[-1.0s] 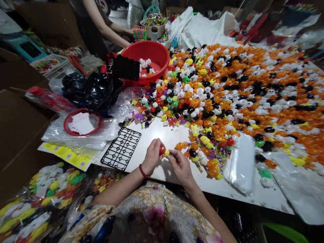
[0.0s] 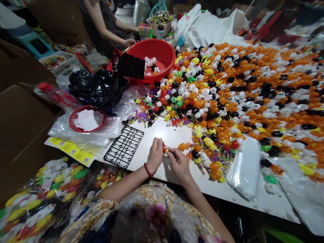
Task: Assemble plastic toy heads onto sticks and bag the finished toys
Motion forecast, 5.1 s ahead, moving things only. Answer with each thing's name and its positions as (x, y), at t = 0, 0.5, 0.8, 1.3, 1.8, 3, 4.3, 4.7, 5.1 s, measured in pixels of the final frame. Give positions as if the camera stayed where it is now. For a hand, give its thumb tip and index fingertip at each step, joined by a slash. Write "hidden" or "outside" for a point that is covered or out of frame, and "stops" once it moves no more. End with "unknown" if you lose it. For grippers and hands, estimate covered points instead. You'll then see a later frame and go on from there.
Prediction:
red toy head: (164, 148) (201, 132) (207, 132) (207, 132) (207, 132) (207, 132) (207, 132) hidden hidden
purple stick with black base: hidden hidden (168, 138) (179, 148) (179, 143) (178, 151) (190, 144) (186, 149) (187, 158)
yellow toy head: hidden hidden hidden hidden (168, 141) (173, 148) (174, 142) (175, 157) (172, 157)
left hand: (161, 138)/(161, 145) (155, 126)/(155, 122) (172, 140)/(170, 141) (171, 119)/(172, 116) (170, 139)/(171, 139) (174, 140)/(170, 147) (174, 133)/(172, 142) (184, 148)/(181, 148) (184, 158)/(186, 159)
right hand: (167, 152)/(164, 149) (201, 141)/(201, 133) (176, 147)/(169, 135) (177, 151)/(178, 139) (182, 147)/(177, 139) (180, 154)/(178, 152) (195, 146)/(190, 143) (190, 150)/(183, 144) (188, 157)/(185, 149)

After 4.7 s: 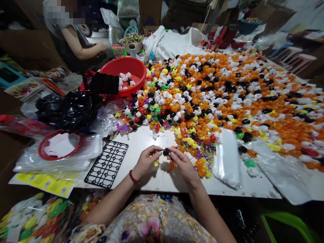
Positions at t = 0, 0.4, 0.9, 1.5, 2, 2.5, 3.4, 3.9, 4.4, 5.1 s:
purple stick with black base: (166, 152) (169, 161) (164, 161) (158, 161) (162, 169) (165, 173) (174, 147) hidden hidden hidden
yellow toy head: (156, 163) (154, 164) (151, 166) (148, 168) (155, 165) (161, 168) (168, 142) hidden hidden hidden
orange toy head: hidden hidden hidden hidden hidden hidden hidden hidden (138, 143) (151, 156)
purple stick with white base: hidden hidden hidden hidden hidden hidden hidden hidden (147, 143) (156, 157)
left hand: (162, 152)/(161, 152) (166, 162)/(168, 162) (155, 163)/(145, 167) (150, 155)/(148, 163) (152, 152)/(155, 160) (159, 155)/(160, 164) (153, 144)/(155, 149) (154, 126)/(152, 125) (136, 138)/(139, 139) (150, 148)/(151, 154)
right hand: (169, 152)/(164, 148) (169, 159)/(168, 153) unknown

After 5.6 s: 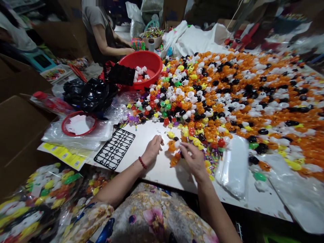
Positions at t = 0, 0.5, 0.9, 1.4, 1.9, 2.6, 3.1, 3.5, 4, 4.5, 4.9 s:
white toy head: hidden hidden (148, 134) (155, 142) (158, 148) (161, 153) (161, 154) (160, 130) hidden hidden hidden
stick with red base: (166, 122) (163, 124) (161, 126) (159, 147) (162, 151) (163, 158) (167, 155) (167, 162) (171, 170) stops
left hand: (159, 136)/(162, 143) (157, 124)/(158, 119) (152, 136)/(147, 133) (156, 135)/(156, 139) (161, 143)/(159, 147) (163, 149)/(160, 157) (164, 149)/(166, 149) (164, 122)/(161, 128) (161, 111)/(160, 114) (157, 130)/(157, 129) (161, 120)/(161, 119)
right hand: (182, 146)/(178, 144) (167, 126)/(164, 120) (161, 128)/(159, 126) (161, 150)/(158, 144) (164, 153)/(160, 149) (161, 160)/(158, 161) (168, 154)/(164, 149) (169, 162)/(167, 160) (167, 170)/(166, 167) unknown

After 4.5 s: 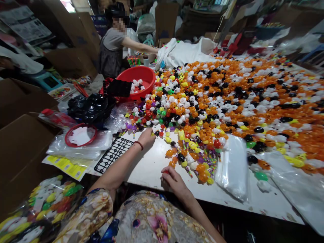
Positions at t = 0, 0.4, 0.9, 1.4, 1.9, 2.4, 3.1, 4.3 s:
stick with red base: (166, 173) (166, 172) (172, 168) (170, 165) (171, 171) (168, 175) hidden hidden
white toy head: hidden hidden hidden (164, 160) (166, 168) (166, 169) hidden hidden
purple stick with yellow base: hidden hidden hidden hidden hidden hidden (161, 144) (177, 160)
left hand: (154, 136)/(154, 135) (157, 127)/(158, 126) (157, 126)/(157, 125) (165, 155)/(165, 159) (168, 162)/(167, 166) (166, 164)/(165, 171) (148, 128)/(152, 122) (162, 125)/(162, 124)

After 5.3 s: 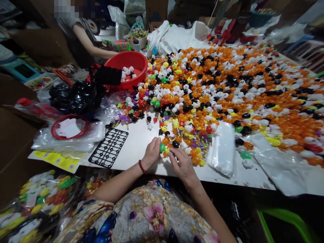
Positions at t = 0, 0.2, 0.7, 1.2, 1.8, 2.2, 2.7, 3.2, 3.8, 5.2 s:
purple stick with yellow base: (167, 151) (166, 153) (190, 129) hidden hidden hidden hidden hidden hidden hidden
green toy head: (162, 148) (162, 150) (187, 124) (192, 121) stops
purple stick with white base: hidden hidden hidden (153, 129) (169, 138) (171, 149) (164, 154) (158, 156) (160, 150) (156, 166)
orange toy head: hidden hidden hidden hidden hidden hidden hidden hidden (146, 138) (153, 161)
left hand: (161, 137)/(159, 146) (160, 139)/(160, 148) (154, 129)/(153, 130) (151, 131)/(148, 133) (158, 105)/(159, 104) (152, 112)/(153, 110) (178, 109)/(179, 99) (157, 115)/(160, 110) (145, 131)/(146, 130) (153, 155)/(151, 160)
right hand: (170, 153)/(165, 150) (168, 154)/(163, 152) (187, 137)/(187, 130) (158, 133)/(151, 127) (170, 141)/(166, 134) (173, 152)/(169, 144) (167, 157)/(162, 150) (159, 160)/(155, 152) (162, 154)/(159, 147) (158, 168)/(157, 164)

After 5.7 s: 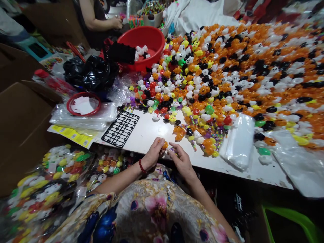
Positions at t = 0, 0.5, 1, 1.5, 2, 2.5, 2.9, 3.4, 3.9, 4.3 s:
purple stick with white base: (168, 148) (167, 149) (192, 127) hidden hidden hidden hidden hidden hidden hidden
orange toy head: (165, 145) (164, 145) (187, 122) hidden hidden hidden hidden hidden hidden hidden
white toy head: (155, 117) (155, 117) (155, 117) (152, 121) (154, 130) (163, 137) (166, 146) (208, 116) hidden hidden
yellow stick with red base: hidden hidden hidden hidden (163, 128) (170, 138) (170, 146) hidden hidden hidden
red toy head: hidden hidden hidden hidden (157, 117) (157, 117) (157, 117) (155, 121) (153, 124) (154, 131)
left hand: (166, 138)/(164, 144) (166, 140)/(163, 145) (157, 125)/(159, 125) (155, 124)/(154, 121) (154, 127)/(155, 127) (164, 134)/(165, 136) (166, 137)/(165, 145) (165, 120)/(170, 115) (154, 121)/(155, 123) (156, 125)/(159, 130)
right hand: (168, 150)/(167, 146) (168, 150)/(169, 153) (192, 131)/(190, 129) (164, 116)/(165, 117) (164, 125)/(166, 125) (169, 137)/(172, 138) (167, 145)/(170, 146) (201, 120)/(205, 114) (172, 111)/(169, 111) (165, 124)/(168, 126)

